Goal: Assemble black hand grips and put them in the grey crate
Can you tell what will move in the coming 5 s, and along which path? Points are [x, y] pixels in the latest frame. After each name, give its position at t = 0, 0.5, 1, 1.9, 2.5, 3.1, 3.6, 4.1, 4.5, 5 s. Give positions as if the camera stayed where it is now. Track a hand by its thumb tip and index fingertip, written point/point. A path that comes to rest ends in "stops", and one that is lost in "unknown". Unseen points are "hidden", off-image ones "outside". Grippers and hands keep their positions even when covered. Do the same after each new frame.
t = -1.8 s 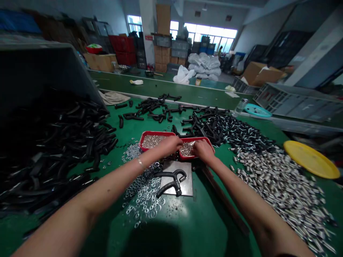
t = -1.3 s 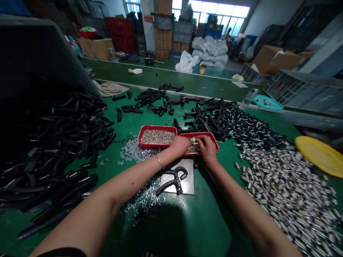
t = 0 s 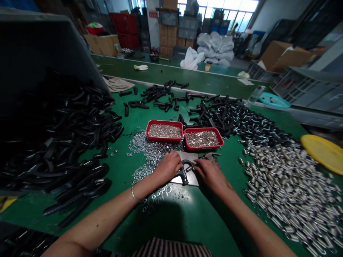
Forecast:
wooden-handled claw hammer: [221, 176] [226, 177] [222, 185] [250, 187] stops
red-handled screwdriver: hidden hidden hidden [211, 167] [206, 157] [195, 161] [206, 157] [196, 164] [212, 151] [200, 167]
left hand: [183, 164]/[180, 165] [187, 167]/[184, 170] [181, 176]/[184, 160] [180, 169]/[178, 159] [184, 175]/[182, 162] [184, 175]/[183, 163] [183, 174]/[184, 163] [183, 175]/[184, 163] [185, 175]/[185, 162] [160, 130]/[161, 131]
right hand: [199, 167]/[197, 165] [222, 177]/[222, 174] [220, 188]/[215, 177] [216, 168]/[219, 170] [203, 156]/[205, 157] [189, 161]/[193, 159] [202, 157]/[204, 157] [191, 163]/[194, 162] [209, 155]/[208, 157] [192, 141]/[192, 144]

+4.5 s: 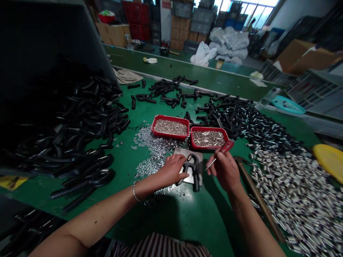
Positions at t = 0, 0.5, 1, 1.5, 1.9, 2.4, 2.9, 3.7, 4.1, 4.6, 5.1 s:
wooden-handled claw hammer: [256, 194] [256, 194] [256, 194] [256, 194] [256, 194] [256, 194] [256, 194] [256, 178] [230, 184] [213, 181] [222, 187]
red-handled screwdriver: [221, 152] [205, 168] stops
left hand: [188, 173]/[189, 160] [166, 125]/[167, 127] [165, 121]/[166, 123] [191, 163]/[187, 163] [185, 167]/[190, 163] [174, 127]/[175, 128] [171, 125]/[172, 125] [170, 124]/[171, 125] [172, 130]/[174, 130] [179, 149]/[180, 150] [191, 150]/[190, 152]
right hand: [217, 156]/[215, 157] [199, 140]/[198, 142] [179, 129]/[180, 128] [180, 128]/[180, 128] [200, 148]/[200, 148] [192, 164]/[190, 165] [190, 164]/[188, 166] [252, 180]/[255, 182] [225, 188]/[221, 182] [210, 183]/[212, 188] [220, 184]/[215, 186]

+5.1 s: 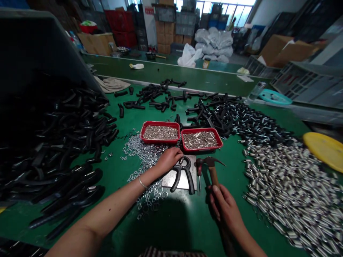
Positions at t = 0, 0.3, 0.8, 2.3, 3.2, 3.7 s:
black hand grip: [183, 172] [184, 173] [186, 173] [50, 186] [65, 195] [70, 188]
wooden-handled claw hammer: [217, 189] [214, 188] [210, 174] [217, 192] stops
bunch of black hand grips: [74, 194] [74, 194] [74, 194] [74, 194] [68, 207] [72, 200]
left hand: [182, 155]/[183, 156] [183, 158]/[182, 159] [183, 178]/[184, 174] [31, 187]/[27, 188] [27, 227]/[47, 208] [48, 224]/[77, 200]
right hand: [214, 188]/[210, 190] [212, 186]/[209, 189] [205, 173]/[205, 174] [184, 207]/[181, 192] [61, 235]/[80, 219] [73, 210]/[92, 183]

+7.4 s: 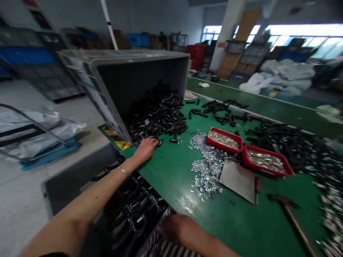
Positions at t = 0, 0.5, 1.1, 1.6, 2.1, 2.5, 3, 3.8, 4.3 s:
black plastic grip handle: hidden [177, 140] [177, 140] [177, 140] [177, 140] [177, 140] [179, 140] [242, 177] [229, 191]
silver coil spring: hidden hidden outside [280, 178] [267, 180] [265, 174] [277, 182] [274, 184] [250, 175]
left hand: [155, 148]/[160, 146] [192, 154]/[196, 152] [221, 152]/[216, 151] [272, 173]/[266, 170] [267, 181]/[260, 178] [256, 175]/[260, 176] [183, 136]/[185, 139] [253, 180]/[254, 173] [254, 178]/[251, 181]
right hand: [166, 232]/[159, 231] [260, 203]/[263, 181] [338, 208]/[334, 207] [290, 179]/[281, 179] [276, 183]/[269, 183] [267, 177]/[266, 174] [279, 182]/[275, 180] [276, 184]/[273, 183] [252, 174]/[245, 175]

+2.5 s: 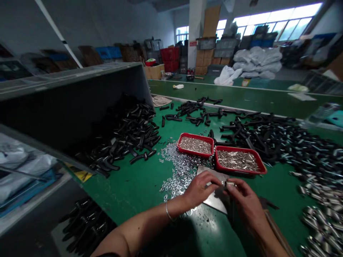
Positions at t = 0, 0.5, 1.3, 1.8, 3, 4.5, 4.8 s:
black plastic grip handle: [151, 153] [153, 152] [217, 184] [201, 207] [212, 185] [216, 193] [209, 190]
silver coil spring: [229, 183] [242, 191] [239, 194] [213, 188] [213, 171] [219, 173] [207, 168]
left hand: [220, 187]/[224, 187] [151, 150]/[155, 152] [220, 191]/[222, 181] [213, 194]/[214, 196] [219, 174]/[218, 177] [227, 176]/[227, 184] [216, 169]/[214, 175]
right hand: [230, 187]/[232, 182] [242, 192]/[241, 188] [238, 195]/[239, 192] [216, 186]/[212, 187] [223, 187]/[224, 185] [271, 170]/[270, 168] [296, 190]/[301, 193]

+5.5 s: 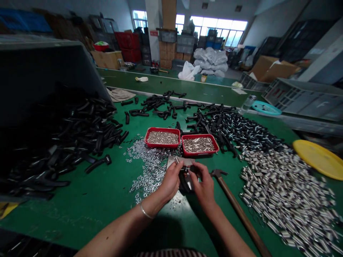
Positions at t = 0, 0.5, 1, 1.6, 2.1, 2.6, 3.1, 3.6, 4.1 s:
wooden-handled claw hammer: [236, 207] [236, 207] [236, 207] [236, 207] [236, 207] [236, 207] [236, 207] [231, 193] [227, 196]
black plastic grip handle: [184, 181] [177, 178] [181, 168] [180, 172] [183, 178] [188, 178] [188, 175] [183, 169] [183, 169]
silver coil spring: [177, 161] [178, 158] [183, 162] [177, 162] [181, 166] [187, 166] [192, 169] stops
adjusting screw with black knob: [189, 170] [190, 172] [189, 171] [184, 175] [186, 177] [189, 179] [192, 180] [185, 177] [185, 177]
left hand: [185, 160]/[185, 163] [186, 160]/[185, 163] [187, 163]/[185, 165] [183, 164]/[183, 165] [185, 166]/[186, 167] [190, 169]/[190, 168] [192, 173]/[190, 172] [192, 147]/[193, 148] [191, 156]/[192, 155]
right hand: [191, 172]/[193, 165] [195, 177]/[190, 169] [190, 168]/[187, 181] [186, 174]/[186, 182] [188, 175]/[188, 176] [193, 176]/[189, 187] [194, 180]/[193, 182] [227, 194]/[224, 186] [218, 188]/[216, 187]

